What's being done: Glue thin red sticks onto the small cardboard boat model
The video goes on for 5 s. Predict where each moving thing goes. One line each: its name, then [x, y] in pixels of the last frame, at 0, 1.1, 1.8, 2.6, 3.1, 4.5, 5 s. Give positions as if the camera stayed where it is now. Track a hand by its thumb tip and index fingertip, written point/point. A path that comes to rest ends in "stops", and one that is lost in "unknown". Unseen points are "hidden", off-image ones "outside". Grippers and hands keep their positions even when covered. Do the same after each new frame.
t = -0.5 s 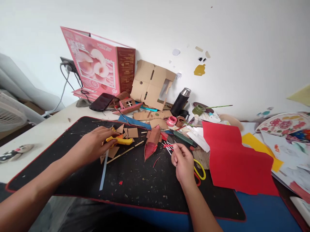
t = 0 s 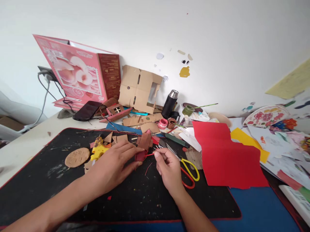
yellow hot glue gun: [99, 151] [99, 151] [97, 150] [99, 133] [124, 122] [156, 124] [153, 127]
thin red stick: [150, 155] [95, 135] [64, 136] [74, 128] [87, 132] [134, 119] [129, 122]
left hand: [139, 159]/[144, 152] [96, 139]/[97, 140] [63, 140]/[69, 142] [78, 126]/[87, 128] [93, 134]/[93, 135] [139, 123]/[136, 125] [132, 124]/[132, 125]
right hand: [156, 150]/[153, 153] [120, 156]/[121, 154] [106, 151]/[109, 150] [98, 141]/[101, 142] [127, 127]/[126, 134] [159, 125]/[149, 134] [154, 128]/[142, 137]

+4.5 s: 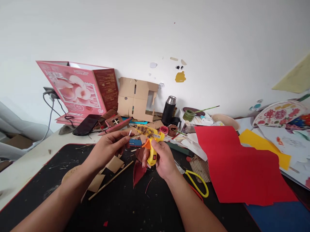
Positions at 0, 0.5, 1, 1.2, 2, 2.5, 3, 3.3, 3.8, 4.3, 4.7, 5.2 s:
yellow hot glue gun: [152, 137] [148, 141] [147, 140] [145, 142] [145, 141] [147, 142] [147, 143] [148, 142] stops
left hand: [134, 138]/[133, 139] [128, 139]/[129, 139] [127, 137]/[130, 139] [127, 137]/[129, 140] [127, 138]/[130, 141] [128, 139]/[130, 139] [129, 139]/[130, 142] stops
right hand: [154, 139]/[146, 148] [150, 143]/[139, 152] [152, 142]/[142, 152] [148, 144]/[143, 157] [146, 144]/[142, 156] [144, 144]/[143, 154] [143, 146]/[144, 158] [145, 145]/[146, 157] [145, 146]/[145, 157] [144, 146]/[146, 159] [145, 147]/[145, 157] [145, 146]/[145, 157]

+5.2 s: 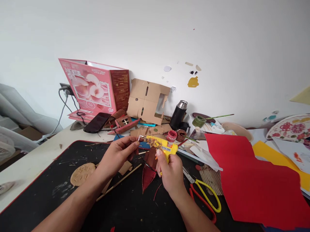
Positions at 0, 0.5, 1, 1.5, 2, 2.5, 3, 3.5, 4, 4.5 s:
yellow hot glue gun: [163, 146] [163, 147] [163, 146] [162, 146] [136, 160] [100, 156] [96, 165] [87, 176] stops
thin red stick: [139, 139] [139, 139] [138, 139] [137, 138] [101, 125] [67, 130] [73, 143] [110, 143] [145, 148] [153, 151]
left hand: [143, 143]/[142, 145] [143, 142]/[143, 144] [143, 142]/[142, 143] [140, 141]/[140, 141] [107, 132]/[105, 131] [76, 140]/[75, 135] [73, 148]/[81, 151] [110, 149]/[113, 149] [156, 155]/[147, 158] [160, 160]/[152, 163]
right hand: [157, 150]/[155, 160] [158, 149]/[155, 159] [158, 150]/[154, 158] [157, 150]/[154, 159] [131, 166]/[135, 169] [103, 163]/[107, 158] [92, 172]/[101, 162] [114, 154]/[115, 159] [149, 149]/[147, 153] [153, 152]/[152, 152]

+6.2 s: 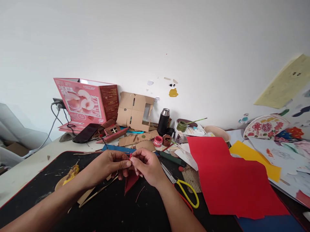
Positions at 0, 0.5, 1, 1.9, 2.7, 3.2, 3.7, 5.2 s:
left hand: [137, 166]/[129, 170] [136, 168]/[129, 173] [133, 170]/[128, 175] [116, 145]/[118, 139] [131, 161]/[135, 150] [133, 159]/[131, 164] [122, 158]/[122, 161] [117, 159]/[124, 159]
right hand: [129, 158]/[131, 159] [128, 160]/[131, 160] [127, 161]/[130, 162] [136, 152]/[137, 154] [136, 151]/[138, 153] [132, 154]/[134, 156] [134, 154]/[134, 155] [131, 159]/[129, 161]

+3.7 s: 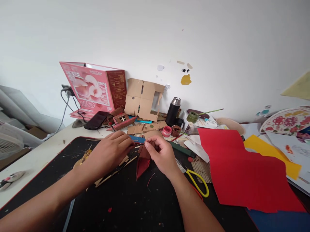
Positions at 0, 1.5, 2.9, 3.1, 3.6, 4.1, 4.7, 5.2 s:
thin red stick: [143, 143] [140, 146] [149, 140] [148, 145] [148, 161] [147, 164] [146, 166] [147, 166]
small red cardboard boat with brown roof: [143, 161] [143, 161] [143, 161] [143, 161] [142, 157] [141, 161] [137, 164] [137, 166]
left hand: [134, 146]/[133, 149] [128, 146]/[135, 147] [136, 155]/[143, 141] [140, 157]/[151, 139] [142, 159]/[152, 144] [142, 161]/[150, 148] [143, 164]/[151, 148] [143, 165]/[151, 148]
right hand: [146, 142]/[146, 144] [142, 147]/[141, 149] [150, 140]/[151, 142] [153, 145]/[155, 147] [155, 161]/[155, 163] [153, 163]/[152, 164] [153, 165]/[151, 167] [153, 166]/[152, 167]

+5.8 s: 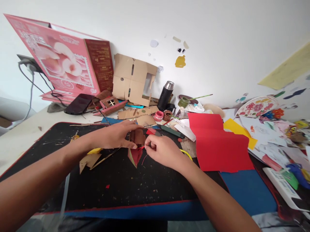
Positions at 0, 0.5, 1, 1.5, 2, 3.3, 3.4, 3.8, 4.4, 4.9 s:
left hand: [138, 146]/[145, 131] [138, 146]/[145, 131] [138, 147]/[144, 134] [137, 148]/[145, 133] [139, 148]/[140, 141] [138, 147]/[140, 139] [138, 148]/[140, 139] [138, 149]/[139, 140] [137, 148]/[143, 135] [138, 148]/[143, 135]

